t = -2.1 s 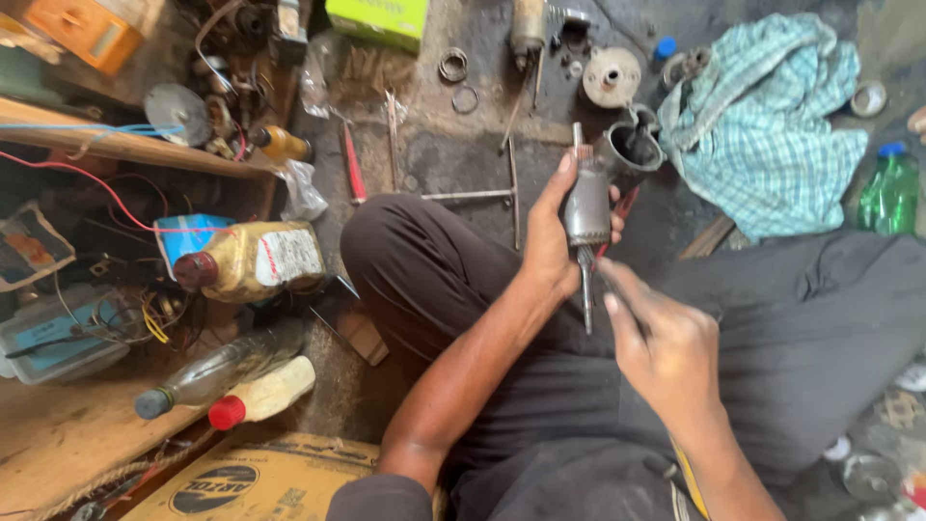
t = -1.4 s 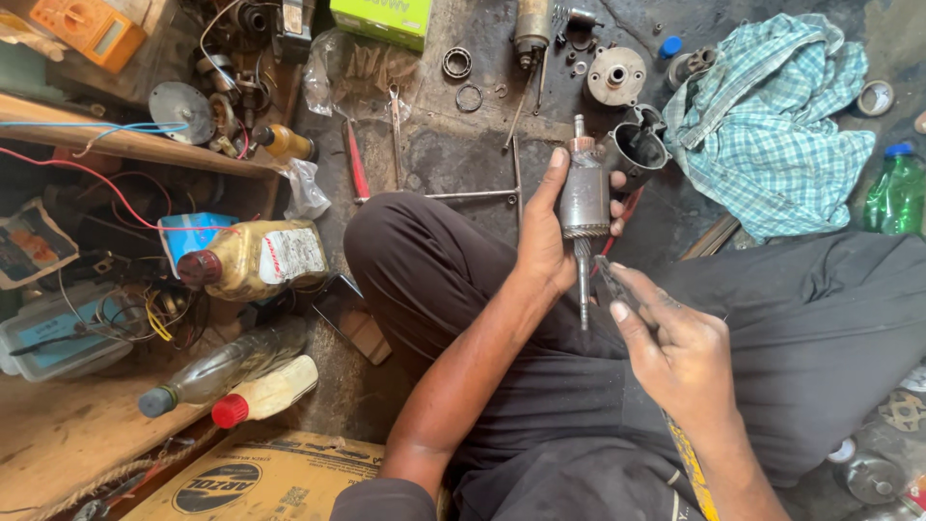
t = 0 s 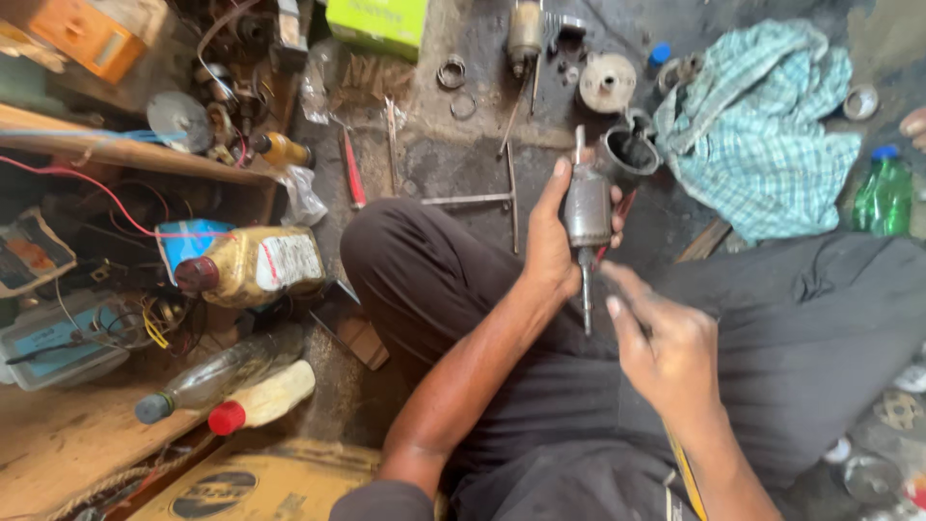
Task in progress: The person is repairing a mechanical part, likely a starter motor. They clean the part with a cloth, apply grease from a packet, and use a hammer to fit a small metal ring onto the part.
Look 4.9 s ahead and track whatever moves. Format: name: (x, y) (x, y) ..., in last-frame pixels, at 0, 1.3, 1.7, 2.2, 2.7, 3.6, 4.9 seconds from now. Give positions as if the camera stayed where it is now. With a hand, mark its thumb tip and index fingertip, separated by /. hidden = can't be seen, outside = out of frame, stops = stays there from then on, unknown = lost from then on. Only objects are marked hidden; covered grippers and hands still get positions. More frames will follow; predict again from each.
yellow and steel hacksaw blade: (680, 460) (661, 448) (694, 433) (672, 441) (672, 450) (671, 462) (669, 446)
left hand: (556, 165)/(594, 162) (560, 161)/(601, 169) (546, 156)/(600, 162) (550, 155)/(605, 170) (561, 159)/(606, 179) (557, 165)/(595, 161) (546, 156)/(605, 171)
right hand: (614, 295)/(611, 262) (596, 290)/(597, 255) (635, 306)/(641, 262) (609, 300)/(610, 264) (608, 295)/(605, 260) (605, 297)/(599, 262) (608, 298)/(607, 261)

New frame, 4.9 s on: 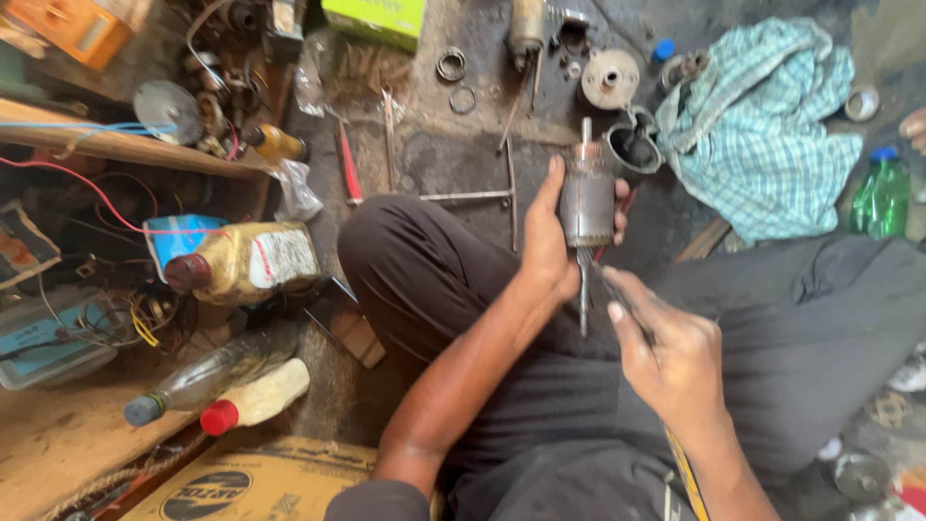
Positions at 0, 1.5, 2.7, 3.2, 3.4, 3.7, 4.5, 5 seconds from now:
yellow and steel hacksaw blade: (676, 452) (705, 274) hidden hidden (622, 277) (625, 285) (606, 277) hidden
left hand: (552, 155)/(612, 172) (563, 156)/(613, 170) (583, 164)/(622, 173) (566, 164)/(612, 180) (563, 161)/(605, 156) (552, 156)/(611, 160) (569, 164)/(616, 181) (569, 166)/(618, 183)
right hand: (615, 301)/(615, 264) (682, 293)/(720, 242) (614, 298)/(604, 261) (611, 298)/(604, 265) (621, 296)/(622, 265) (627, 300)/(641, 265) (614, 297)/(610, 266) (614, 299)/(613, 267)

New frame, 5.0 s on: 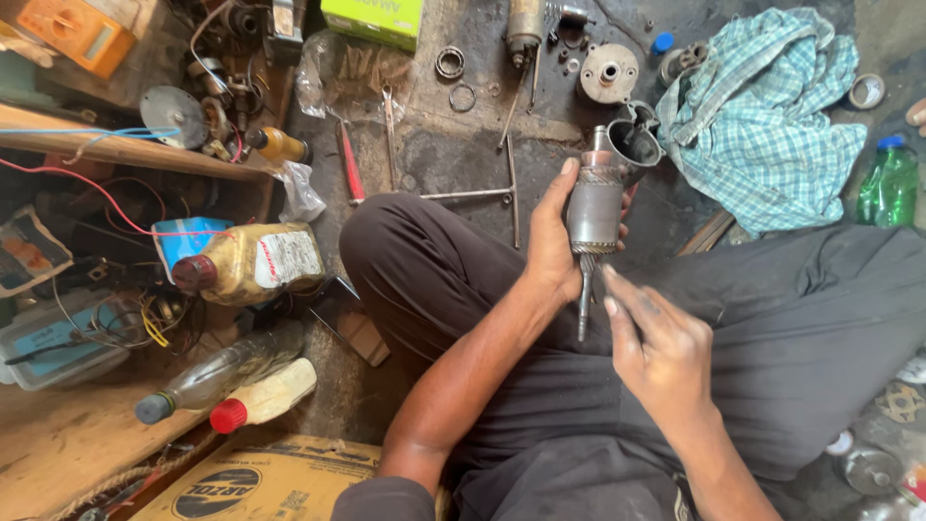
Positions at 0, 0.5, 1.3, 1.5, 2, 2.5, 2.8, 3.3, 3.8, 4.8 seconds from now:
metal motor armature: (595, 214) (594, 211) (586, 203) (590, 204) (589, 209) (679, 240) (714, 194) (574, 162) (605, 178) (629, 189)
yellow and steel hacksaw blade: hidden hidden (602, 278) (646, 296) (735, 333) (818, 368) (838, 366) (806, 366) stops
teal checkered cloth: (761, 122) (761, 122) (761, 122) (761, 122) (761, 122) (761, 122) (761, 122) (761, 122) (736, 165) (706, 224)
left hand: (565, 162)/(615, 178) (563, 158)/(621, 167) (556, 152)/(610, 166) (565, 157)/(613, 169) (562, 152)/(602, 153) (592, 125)/(747, 201) (717, 189)/(727, 144) (561, 102)/(586, 122) (596, 130)/(607, 136) (633, 133)/(636, 132)
right hand: (612, 295)/(609, 264) (610, 291)/(608, 259) (610, 286)/(608, 257) (610, 288)/(606, 255) (619, 294)/(602, 260) (694, 307)/(714, 253) (715, 307)/(694, 276) (737, 202)/(772, 177) (706, 259)/(715, 247) (635, 274)/(662, 248)

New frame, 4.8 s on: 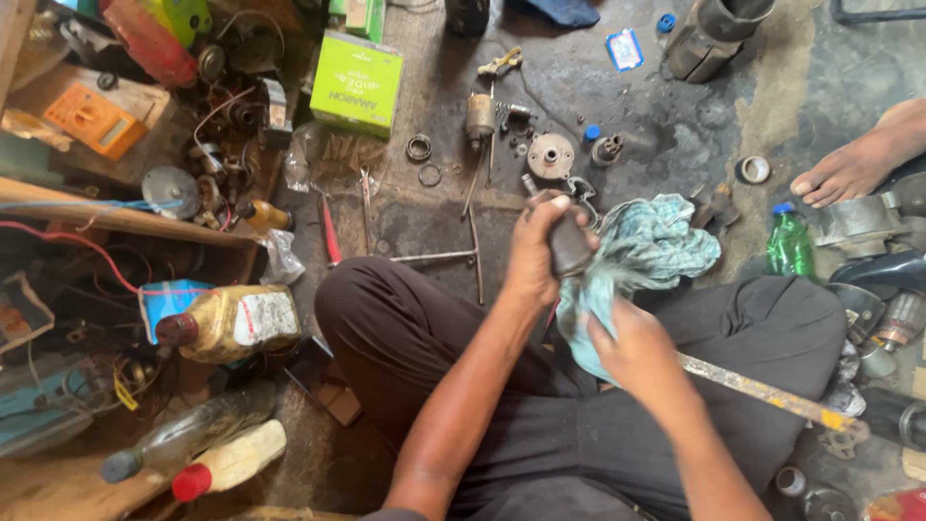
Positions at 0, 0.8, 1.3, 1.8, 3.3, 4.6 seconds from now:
metal motor armature: (567, 243) (661, 322) (669, 314) (520, 304) (549, 270) hidden
teal checkered cloth: (629, 268) (618, 257) (624, 255) (625, 227) (625, 227) (649, 250)
left hand: (564, 199)/(568, 199) (685, 356)/(671, 309) (672, 338)/(685, 308) (536, 275)/(531, 265) (575, 267)/(532, 253) (605, 252)/(635, 249)
right hand: (584, 318)/(604, 294) (664, 307)/(671, 281) (650, 287)/(662, 254) unknown

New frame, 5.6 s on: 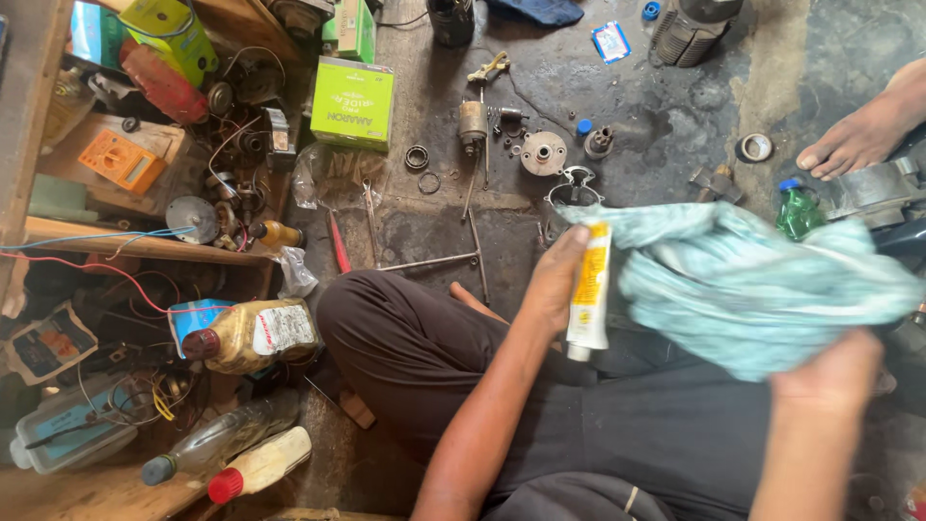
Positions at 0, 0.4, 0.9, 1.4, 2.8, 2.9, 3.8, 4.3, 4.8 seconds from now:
teal checkered cloth: (752, 287) (646, 262) (711, 167) (711, 184) stops
yellow and white grease pouch: (590, 282) (643, 323) (570, 237) (605, 307) (571, 354) (569, 351) (570, 357) (580, 297) (613, 284)
small white pouch cap: (579, 352) (632, 390) (604, 302) hidden (625, 331) (622, 318) (642, 318) (616, 265) (616, 265)
left hand: (584, 236)/(599, 229) (657, 319)/(661, 281) (566, 251)/(574, 235) (608, 326)/(587, 270) (609, 342)/(610, 339) (607, 339)/(610, 335) (606, 340)/(607, 339) (576, 270)/(582, 249) (599, 301)/(603, 290)
right hand: (838, 292)/(808, 258) (667, 275)/(682, 260) (702, 243)/(712, 251) (644, 321)/(658, 340) (639, 334)/(625, 288) (637, 336)/(622, 286) (647, 326)/(639, 291) (606, 324)/(601, 305) (618, 312)/(614, 294)

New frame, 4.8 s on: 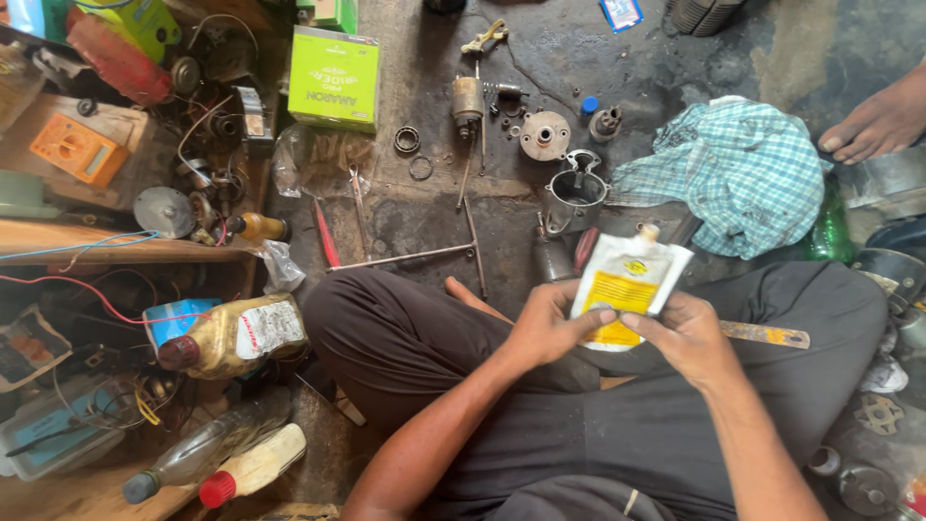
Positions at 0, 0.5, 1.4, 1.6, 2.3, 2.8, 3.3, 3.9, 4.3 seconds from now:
yellow and white grease pouch: (627, 291) (633, 319) (623, 354) (621, 355) (615, 353) (609, 353) (603, 333) (434, 213) (417, 215)
left hand: (613, 313)/(616, 298) (621, 328)/(623, 323) (632, 339)/(636, 331) (632, 340)/(635, 332) (630, 327)/(637, 311) (626, 325)/(629, 326) (603, 300)/(605, 290) (420, 194)/(397, 182) (588, 271)/(529, 249)
right hand: (631, 320)/(627, 299) (644, 336)/(639, 309) (651, 342)/(646, 317) (644, 342)/(639, 322) (650, 333)/(655, 290) (646, 319)/(644, 277) (658, 328)/(658, 291) (599, 308)/(612, 267) (642, 307)/(660, 265)

